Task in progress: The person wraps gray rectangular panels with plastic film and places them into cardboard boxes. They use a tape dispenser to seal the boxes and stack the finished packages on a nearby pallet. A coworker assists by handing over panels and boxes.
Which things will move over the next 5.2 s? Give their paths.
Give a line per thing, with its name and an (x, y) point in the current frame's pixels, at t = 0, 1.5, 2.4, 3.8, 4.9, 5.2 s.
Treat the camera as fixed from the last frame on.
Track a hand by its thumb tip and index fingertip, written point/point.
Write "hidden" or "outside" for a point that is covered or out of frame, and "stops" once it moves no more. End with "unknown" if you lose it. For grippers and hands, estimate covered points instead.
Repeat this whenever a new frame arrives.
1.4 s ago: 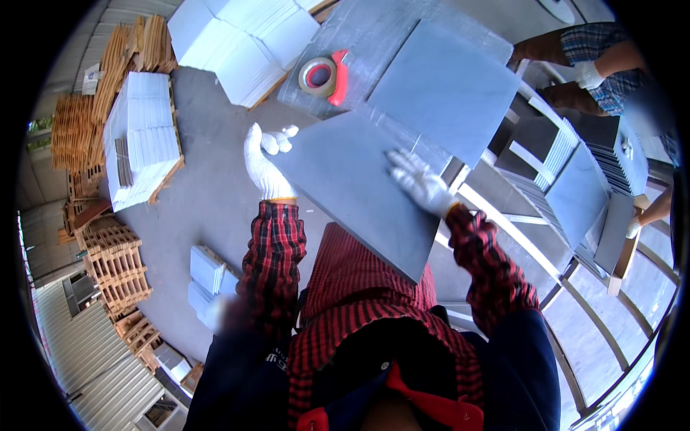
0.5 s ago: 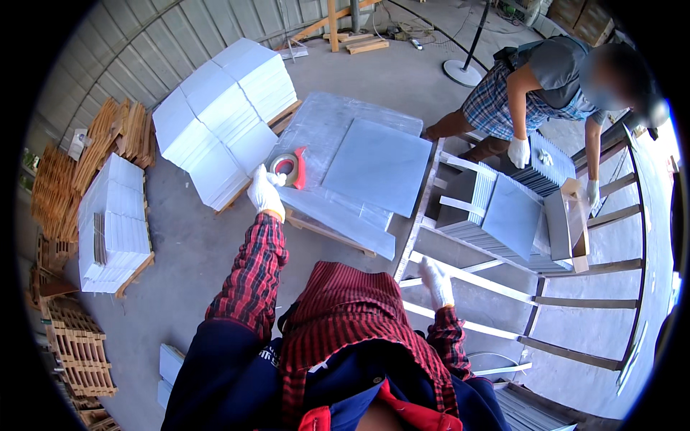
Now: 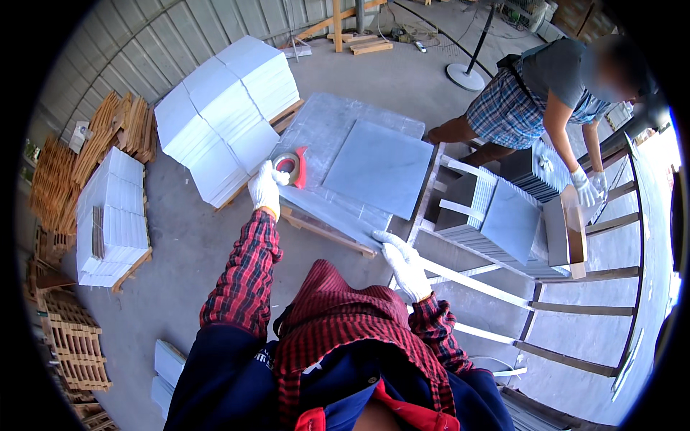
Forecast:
gray square panel: (332, 219) (337, 171) (338, 205) (328, 202) (333, 195) (351, 197)
red tape dispenser: (291, 167) (291, 167) (334, 164) (290, 157) stops
left hand: (265, 161)/(274, 176) (284, 151)/(298, 172) (278, 161)/(293, 178) (294, 169)/(284, 167) (298, 125)/(301, 130) (310, 125)/(312, 130)
right hand: (384, 247)/(377, 235) (320, 145)/(327, 139) (359, 173)/(361, 168) (359, 205)/(363, 201) (382, 220)/(386, 213) (403, 236)/(410, 223)

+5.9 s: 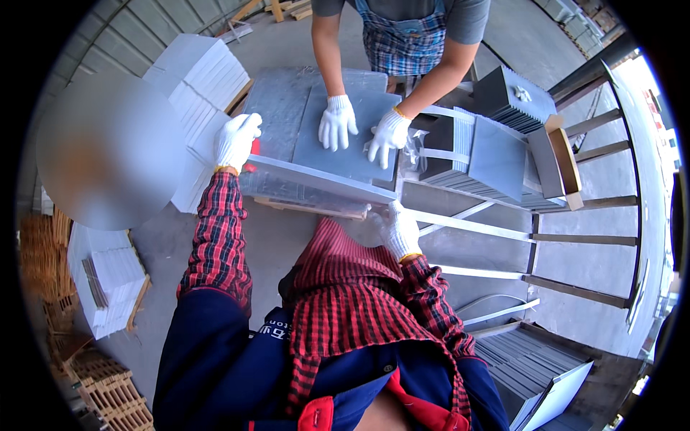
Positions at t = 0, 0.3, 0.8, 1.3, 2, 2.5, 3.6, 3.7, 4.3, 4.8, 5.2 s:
gray square panel: (321, 181) (343, 161) (269, 42) (299, 78) (321, 81) (323, 71) (352, 44) (357, 43) (456, 170) (456, 170) hidden
left hand: (257, 118)/(258, 126) (256, 124)/(256, 131) (216, 148)/(239, 141) (262, 141)/(272, 146) (302, 131)/(303, 144) (306, 144)/(290, 133) (289, 177)/(283, 147) (289, 177)/(283, 146) (370, 284)/(377, 277) (386, 257)/(390, 246) (418, 196)/(423, 182)
right hand: (372, 215)/(383, 198) (372, 214)/(383, 197) (374, 205)/(370, 200) (374, 201)/(371, 198) (404, 143)/(401, 151) (400, 144)/(398, 156) (369, 167)/(391, 172) (369, 167)/(391, 172) (414, 307)/(414, 308) (418, 285)/(417, 283) (496, 258)/(486, 259)

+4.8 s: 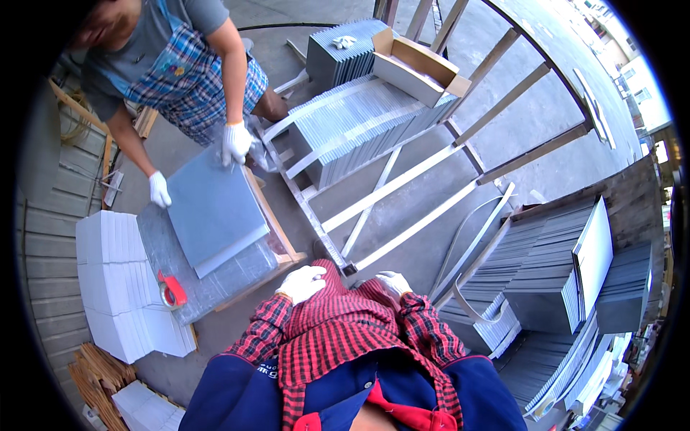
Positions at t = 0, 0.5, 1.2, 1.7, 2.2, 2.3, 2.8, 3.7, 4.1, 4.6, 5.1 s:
open cardboard box: (418, 69) (418, 69) (418, 69) (410, 73) (410, 110) (420, 135) (463, 191) (379, 91) (391, 84) stops
white packing strips: (340, 131) (340, 131) (340, 131) (340, 131) (340, 131) (340, 131) (377, 130) (451, 162) (488, 218) (490, 238) (521, 242)
left hand: (323, 284)/(321, 271) (306, 218)/(303, 201) (310, 152)/(294, 135) (327, 123)/(310, 106) (343, 174)/(323, 143) (348, 187)/(330, 153) (339, 181)/(337, 165) (403, 241)/(403, 237) (403, 217)/(414, 220) (444, 218)/(453, 216) (470, 248)/(477, 245)
right hand: (376, 276)/(377, 273) (417, 202)/(411, 210) (438, 103)/(434, 116) (450, 89)/(441, 100) (447, 141)/(442, 150) (454, 173)/(449, 186) (485, 241)/(474, 252) (388, 124)/(383, 133) (470, 259)/(468, 257) (516, 232)/(515, 232) (527, 231)/(523, 230)

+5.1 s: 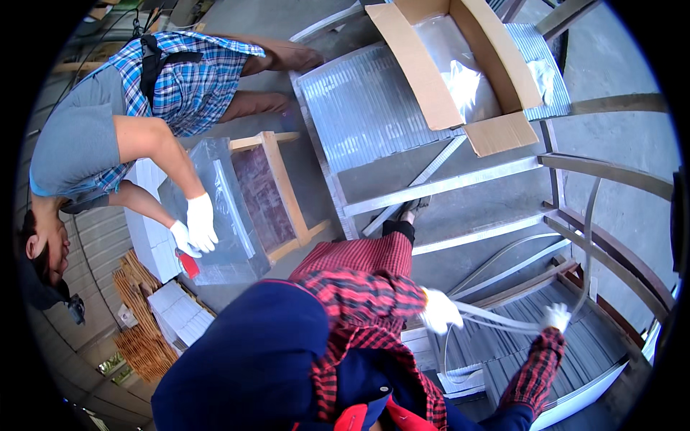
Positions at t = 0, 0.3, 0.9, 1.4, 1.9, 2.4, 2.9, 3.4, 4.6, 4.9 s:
gray square panel: hidden hidden (326, 128) (329, 129) (313, 121) (332, 136) (354, 230) (360, 286) (266, 281) (264, 274)
white packing strips: (528, 325) (520, 245) stops
left hand: (440, 328)/(459, 321) (356, 195)/(356, 186) (315, 95)/(302, 82) (319, 94)/(311, 78) (301, 102)/(294, 87) (302, 180)/(305, 180) (302, 227)/(310, 226) (285, 257)/(307, 259) (243, 250)/(240, 237) (233, 303)/(223, 288)
right hand: (544, 319)/(544, 312) (431, 248)/(434, 235) (341, 232)/(343, 222) (321, 181)/(325, 169) (312, 150)/(329, 131) (322, 153)/(334, 154) (311, 258)/(314, 256) (368, 336)/(365, 331) (263, 300)/(272, 290) (267, 295)/(273, 287)

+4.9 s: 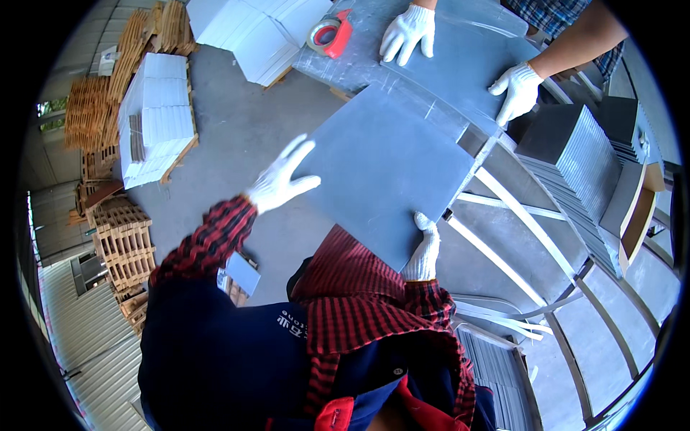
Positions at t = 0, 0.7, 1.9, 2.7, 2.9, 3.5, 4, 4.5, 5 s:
gray square panel: (386, 172) (385, 161) (380, 157) (383, 153) (383, 161) (381, 162) (380, 165) (392, 140) (450, 103)
left hand: (317, 173)/(310, 139) (298, 164)/(331, 151) (329, 147)/(333, 138) (285, 169)/(320, 146) (288, 173)/(311, 147) (297, 164)/(317, 151) (287, 160)/(319, 145) (284, 116)/(329, 95) (362, 45)/(376, 49)
right hand: (417, 216)/(409, 205) (341, 221)/(343, 183) (443, 183)/(445, 156) (328, 200)/(327, 168) (316, 164)/(324, 137) (306, 142)/(311, 121) (442, 247)/(443, 232) (446, 179)/(450, 155) (476, 165)/(480, 161)

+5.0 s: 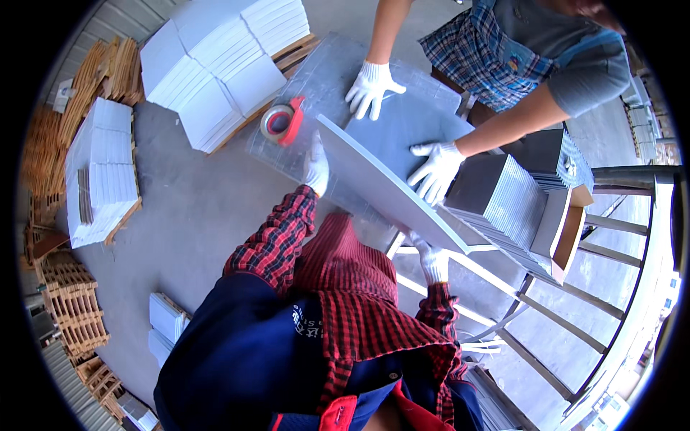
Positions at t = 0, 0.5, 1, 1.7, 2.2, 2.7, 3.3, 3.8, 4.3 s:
gray square panel: (386, 185) (409, 175) (410, 148) (400, 143) (399, 145) (395, 140) (394, 136) (391, 137) (400, 136)
left hand: (310, 135)/(320, 135) (362, 134)/(358, 135) (365, 120)/(356, 118) (359, 121)/(346, 116) (355, 125)/(346, 112) (362, 116)/(337, 110) (350, 106)/(327, 108) (345, 108)/(323, 111) (361, 106)/(342, 92)
right hand: (412, 238)/(414, 232) (434, 219)/(436, 212) (449, 172)/(446, 172) (440, 158)/(442, 168) (444, 181)/(449, 185) (417, 177)/(439, 186) (425, 166)/(433, 171) (426, 167)/(431, 169) (430, 236)/(432, 238)

